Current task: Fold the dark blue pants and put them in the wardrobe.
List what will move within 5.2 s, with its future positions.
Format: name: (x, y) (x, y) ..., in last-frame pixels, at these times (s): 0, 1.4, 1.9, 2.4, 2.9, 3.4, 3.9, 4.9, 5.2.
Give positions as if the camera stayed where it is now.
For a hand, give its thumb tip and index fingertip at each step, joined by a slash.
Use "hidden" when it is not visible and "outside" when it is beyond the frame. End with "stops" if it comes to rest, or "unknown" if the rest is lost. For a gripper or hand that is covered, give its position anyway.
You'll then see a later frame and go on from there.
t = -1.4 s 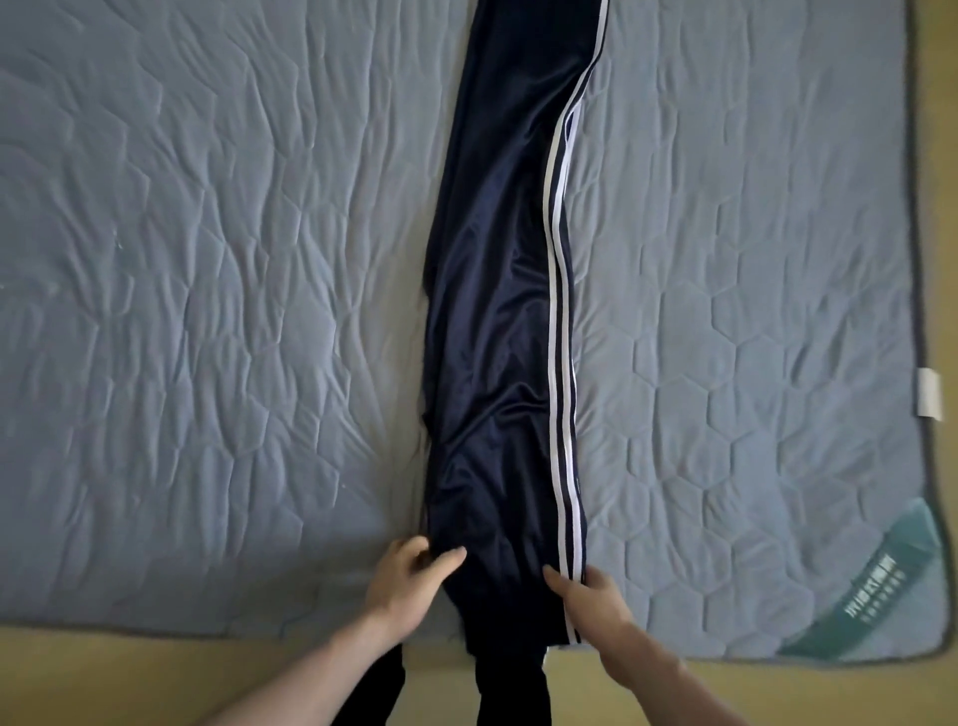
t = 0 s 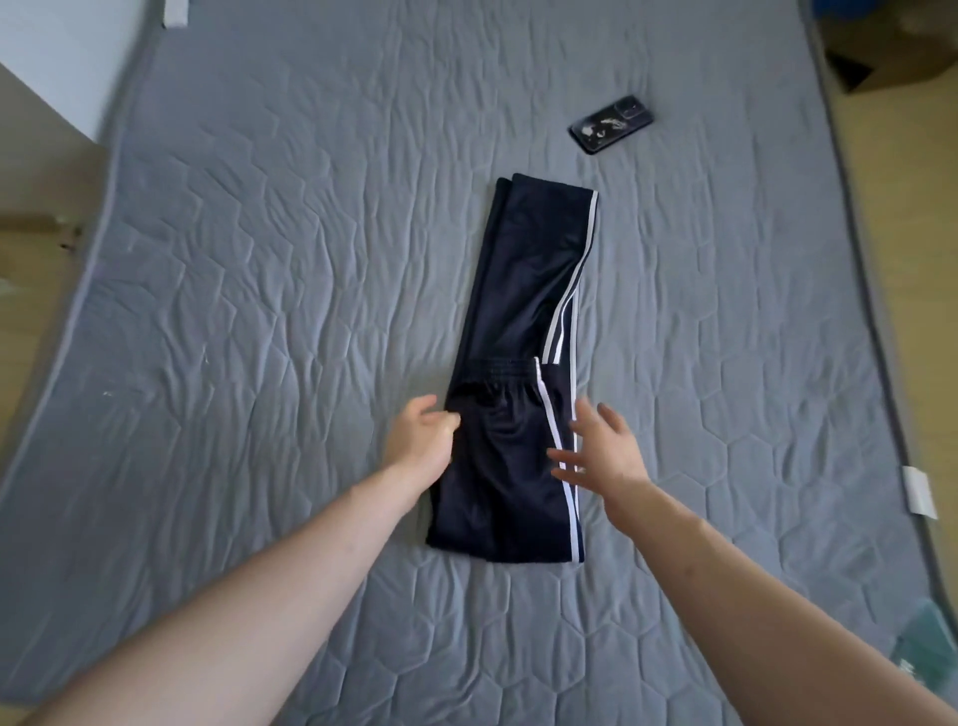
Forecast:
dark blue pants with white stripes: (516, 389) (502, 632) (521, 484) (515, 447) (508, 462) (517, 523) (517, 555) hidden hidden
left hand: (453, 416)/(438, 400) outside (459, 438)/(460, 451) (479, 405)/(456, 360) (526, 408)/(518, 345) (477, 483)/(456, 469) (470, 533)/(460, 521) unknown
right hand: (575, 399)/(593, 400) outside (596, 463)/(595, 471) (566, 493)/(591, 488) (545, 542)/(555, 553) (609, 511)/(631, 523) (574, 560)/(593, 538) unknown

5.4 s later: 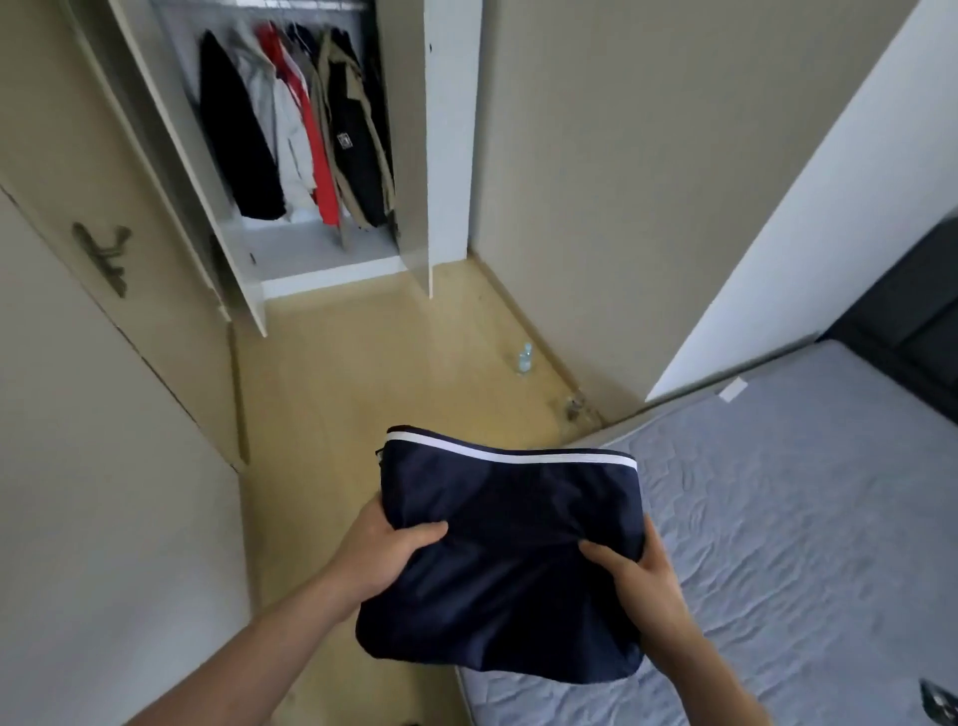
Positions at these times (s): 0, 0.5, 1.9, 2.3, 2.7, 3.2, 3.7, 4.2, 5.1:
dark blue pants with white stripes: (506, 557) (420, 382) (228, 61) (239, 10) outside outside outside outside outside
left hand: (447, 530)/(438, 494) (369, 367)/(350, 347) (157, 25)/(172, 40) outside outside outside outside outside outside
right hand: (584, 550)/(602, 510) (481, 365)/(494, 338) (280, 47)/(300, 35) outside outside outside outside outside outside

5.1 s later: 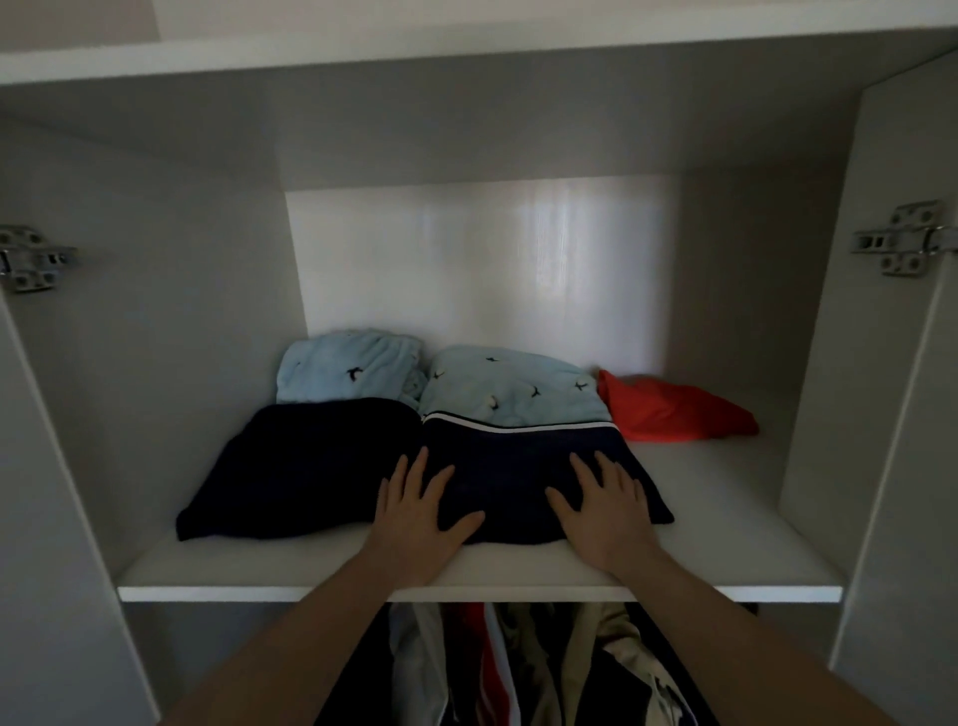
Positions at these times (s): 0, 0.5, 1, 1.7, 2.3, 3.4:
dark blue pants with white stripes: (524, 479) (513, 498) stops
white wardrobe door: (52, 584) (52, 584) outside outside (194, 490) (254, 460)
white wardrobe door: (913, 569) (913, 569) (913, 569) (913, 569) outside (699, 454)
left hand: (480, 508)/(450, 461) outside/(338, 599) unknown
right hand: (551, 485)/(576, 451) (477, 619)/(532, 548) unknown

